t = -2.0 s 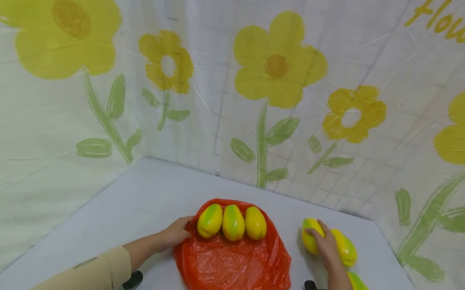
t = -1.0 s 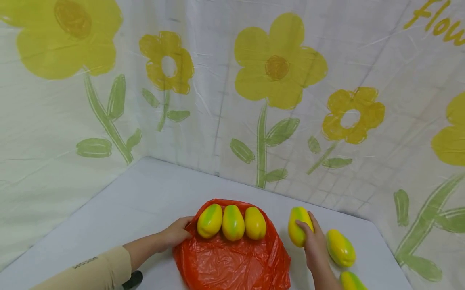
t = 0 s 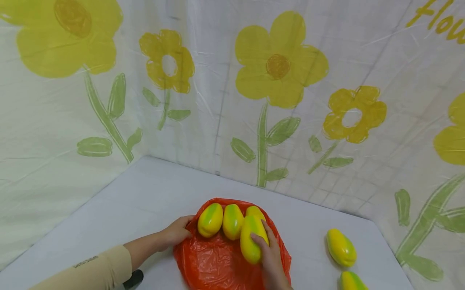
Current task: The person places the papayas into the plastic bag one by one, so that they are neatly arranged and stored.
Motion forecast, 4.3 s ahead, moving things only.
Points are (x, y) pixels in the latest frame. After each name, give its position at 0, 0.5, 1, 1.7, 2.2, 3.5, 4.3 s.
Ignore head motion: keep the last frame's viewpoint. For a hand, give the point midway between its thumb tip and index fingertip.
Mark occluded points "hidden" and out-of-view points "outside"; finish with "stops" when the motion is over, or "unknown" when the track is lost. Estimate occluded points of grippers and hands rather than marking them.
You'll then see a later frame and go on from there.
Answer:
yellow-green papaya: (253, 238) (224, 247) (204, 254) (199, 258) (197, 259) (200, 259) (201, 260)
right hand: (254, 225) (224, 232) (206, 239) (200, 244) (198, 246) (203, 244) (233, 249)

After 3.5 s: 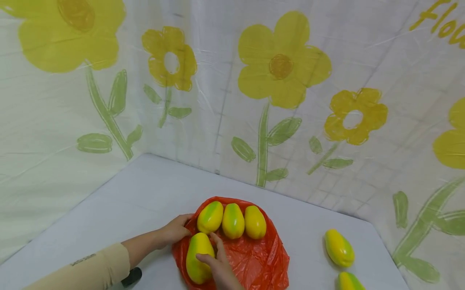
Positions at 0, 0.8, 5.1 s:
right hand: (202, 242) (233, 248) unknown

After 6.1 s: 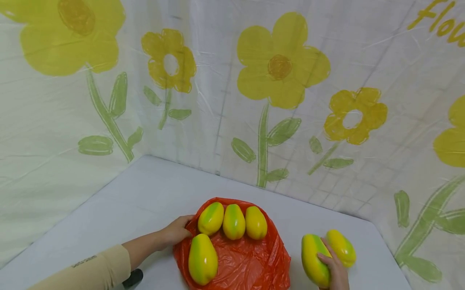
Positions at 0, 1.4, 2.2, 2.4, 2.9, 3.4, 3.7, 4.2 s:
yellow-green papaya: hidden (252, 252) (232, 257) (232, 257) (226, 260) (225, 262) stops

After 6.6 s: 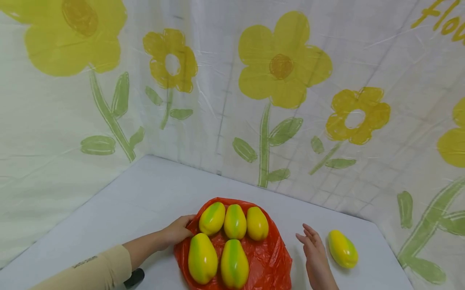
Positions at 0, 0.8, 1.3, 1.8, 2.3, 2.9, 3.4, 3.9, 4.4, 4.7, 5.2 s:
yellow-green papaya: (343, 249) (343, 249) (343, 249) (341, 248) (342, 249) (341, 248) (327, 245) (309, 242) (287, 248) (275, 255) (263, 262)
right hand: (299, 228) (341, 216) (343, 224) (330, 234) (334, 236) (338, 234) unknown

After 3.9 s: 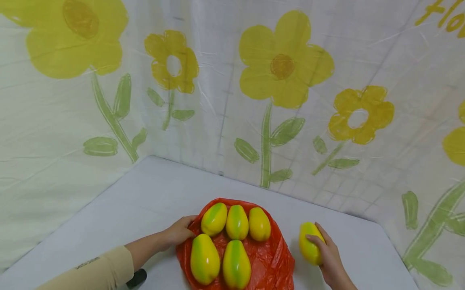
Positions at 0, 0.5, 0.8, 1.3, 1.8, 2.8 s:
yellow-green papaya: (312, 243) (289, 249) (277, 256) (265, 263) (257, 264) (255, 265)
right hand: (309, 227) (287, 232) (275, 238) (263, 244) (260, 245) (259, 250)

